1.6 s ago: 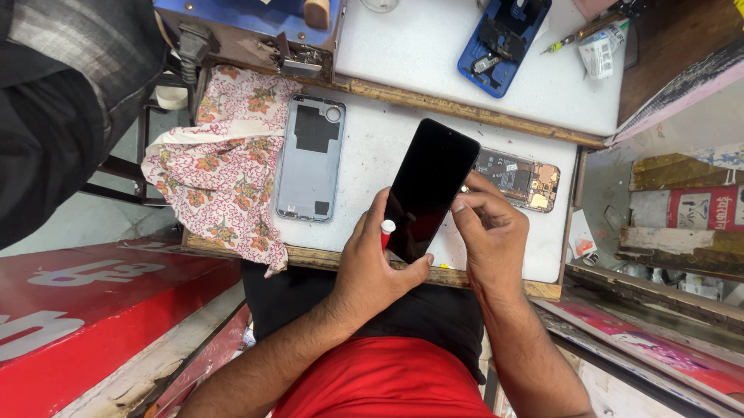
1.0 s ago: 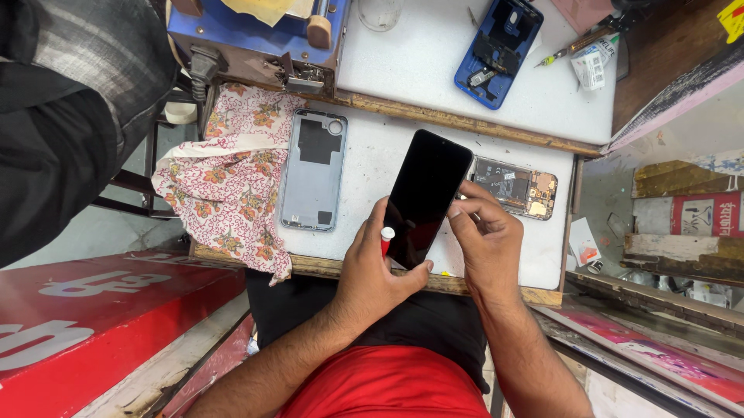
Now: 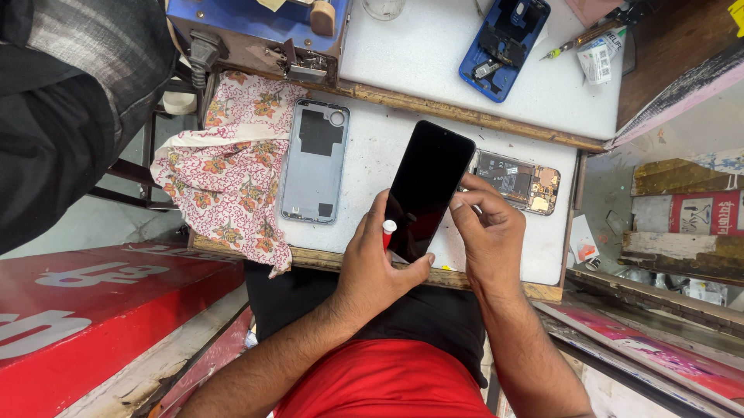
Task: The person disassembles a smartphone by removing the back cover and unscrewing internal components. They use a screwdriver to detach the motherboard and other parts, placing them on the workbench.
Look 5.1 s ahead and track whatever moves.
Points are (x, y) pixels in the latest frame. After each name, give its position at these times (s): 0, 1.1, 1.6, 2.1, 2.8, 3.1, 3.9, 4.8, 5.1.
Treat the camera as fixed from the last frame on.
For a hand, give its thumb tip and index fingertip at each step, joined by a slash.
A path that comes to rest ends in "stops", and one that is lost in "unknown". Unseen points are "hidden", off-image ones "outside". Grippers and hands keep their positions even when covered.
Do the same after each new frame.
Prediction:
black smartphone with yellow-edged battery: (427, 190) (414, 188) stops
red screwdriver with white cap: (387, 242) (384, 259) (355, 252) (343, 243) (363, 229) hidden hidden hidden hidden
left hand: (428, 260)/(388, 187) (396, 240)/(409, 201) (383, 244)/(373, 208) (360, 241)/(342, 222) (384, 228)/(369, 210) (387, 243)/(399, 229) (378, 251)/(402, 235) (384, 244)/(383, 223) (384, 241)/(383, 222)
right hand: (456, 204)/(451, 200) (467, 202)/(475, 164) (428, 213)/(439, 171) (434, 240)/(427, 216) (421, 257)/(415, 236) (420, 257)/(414, 236) (421, 254)/(414, 237) (419, 257)/(415, 239) (407, 251)/(403, 229)

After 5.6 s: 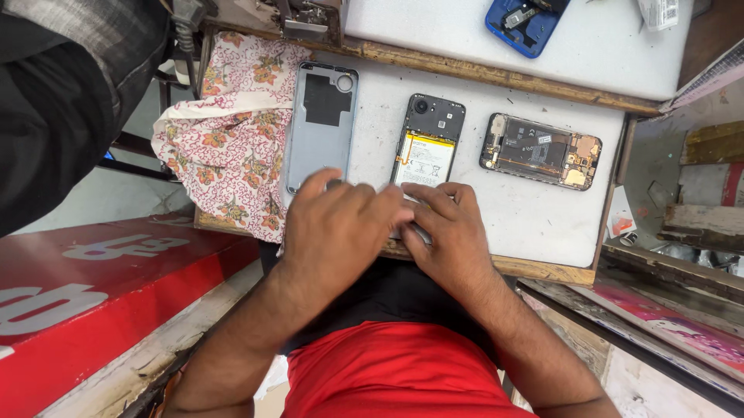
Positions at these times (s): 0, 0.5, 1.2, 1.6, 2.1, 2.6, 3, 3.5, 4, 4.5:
red screwdriver with white cap: hidden hidden (264, 186) (299, 182) (254, 184) (389, 207) (413, 204) hidden hidden hidden
light blue phone back cover: (323, 130) (323, 130) (323, 130) (342, 132) stops
left hand: (400, 221)/(402, 198) (391, 212)/(389, 182) (280, 182)/(233, 140) (309, 179)/(273, 130) (268, 183)/(215, 148) (407, 214)/(390, 182) (426, 212)/(423, 183) (424, 227)/(437, 218) (439, 230)/(458, 220) (459, 208)/(478, 194)
right hand: (407, 229)/(403, 206) (403, 223)/(399, 200) (388, 208)/(391, 201) (385, 204)/(391, 194) (371, 163)/(361, 154) (481, 198)/(478, 196) (462, 204)/(453, 194) (464, 211)/(456, 199) outside (463, 373)/(452, 384)

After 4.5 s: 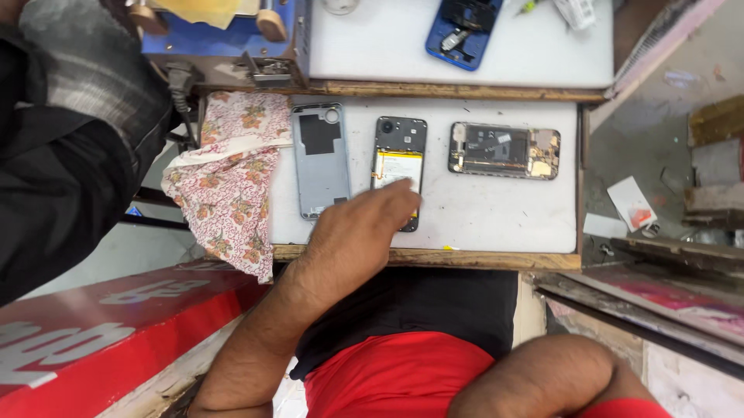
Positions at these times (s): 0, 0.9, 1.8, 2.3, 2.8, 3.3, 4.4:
red screwdriver with white cap: hidden hidden hidden (332, 230) (290, 242) (354, 231) (360, 238)
left hand: (396, 218)/(408, 203) (388, 227)/(386, 212) (384, 223)/(387, 201) (346, 233)/(327, 210) (305, 241)/(281, 225) (373, 234)/(349, 206) (374, 241)/(359, 221)
right hand: (417, 368)/(408, 381) (427, 300)/(414, 296) (397, 231)/(401, 215) (364, 234)/(361, 220) (387, 203)/(359, 191) (414, 225)/(387, 212) (408, 223)/(386, 213)

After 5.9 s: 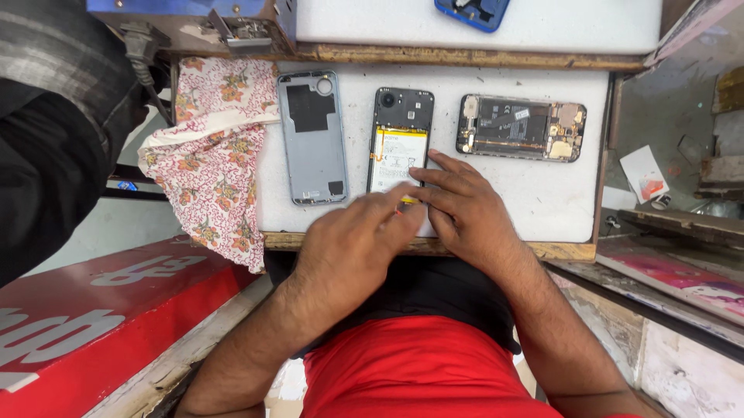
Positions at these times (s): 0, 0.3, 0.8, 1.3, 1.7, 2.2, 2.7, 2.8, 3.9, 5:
red screwdriver with white cap: hidden hidden hidden hidden hidden hidden hidden hidden (282, 208) (403, 200)
left hand: (402, 241)/(410, 221) (397, 235)/(408, 211) (392, 231)/(397, 212) (399, 225)/(406, 206) (399, 225)/(408, 207) (403, 234)/(414, 215) (402, 221)/(401, 205) (405, 224)/(393, 207) (307, 201)/(267, 193) (422, 204)/(408, 181)
right hand: (433, 205)/(415, 191) (434, 205)/(412, 192) (432, 205)/(409, 192) (433, 207)/(413, 194) (432, 212)/(415, 198) (421, 224)/(411, 205) (413, 223)/(411, 202) (414, 224)/(412, 203) (344, 199)/(339, 187) (449, 205)/(420, 186)

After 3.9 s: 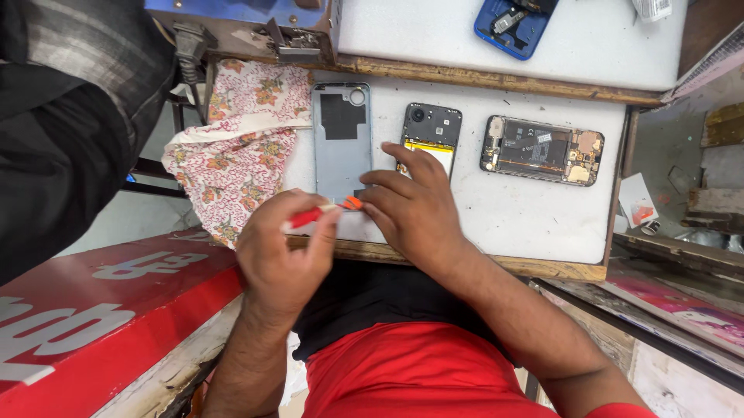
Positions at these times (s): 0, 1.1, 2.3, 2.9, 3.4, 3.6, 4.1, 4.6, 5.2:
red screwdriver with white cap: (314, 215) (430, 214) hidden hidden hidden hidden hidden (419, 218) (366, 215)
left hand: (337, 209)/(303, 199) (446, 220)/(439, 197) (455, 227)/(451, 211) (452, 226)/(457, 204) (457, 232)/(459, 203) (445, 232)/(467, 212) (445, 225)/(468, 207) (428, 226)/(423, 193) (380, 217)/(353, 187)
right hand: (366, 209)/(363, 197) (466, 222)/(440, 201) (466, 221)/(442, 203) (466, 225)/(443, 205) (461, 225)/(443, 205) (462, 222)/(442, 202) (464, 223)/(442, 200) (465, 223)/(440, 204) (442, 221)/(430, 204)

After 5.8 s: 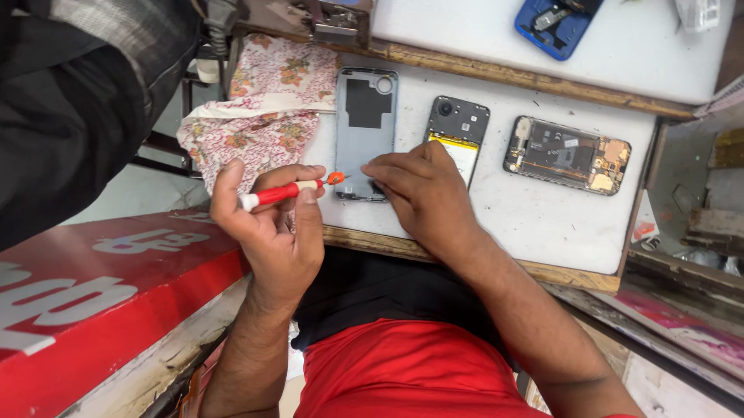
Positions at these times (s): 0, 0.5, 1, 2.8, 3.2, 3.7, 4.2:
red screwdriver with white cap: (289, 190) (442, 226) (455, 228) hidden hidden hidden hidden
left hand: (311, 192)/(251, 170) (449, 233)/(446, 207) (459, 234)/(461, 210) (455, 230)/(479, 213) (456, 230)/(487, 214) (472, 239)/(496, 224) (472, 244)/(499, 223)
right hand: (381, 187)/(373, 172) (466, 246)/(462, 207) (462, 242)/(458, 208) outside outside (514, 171)/(509, 154) (473, 232)/(470, 203)

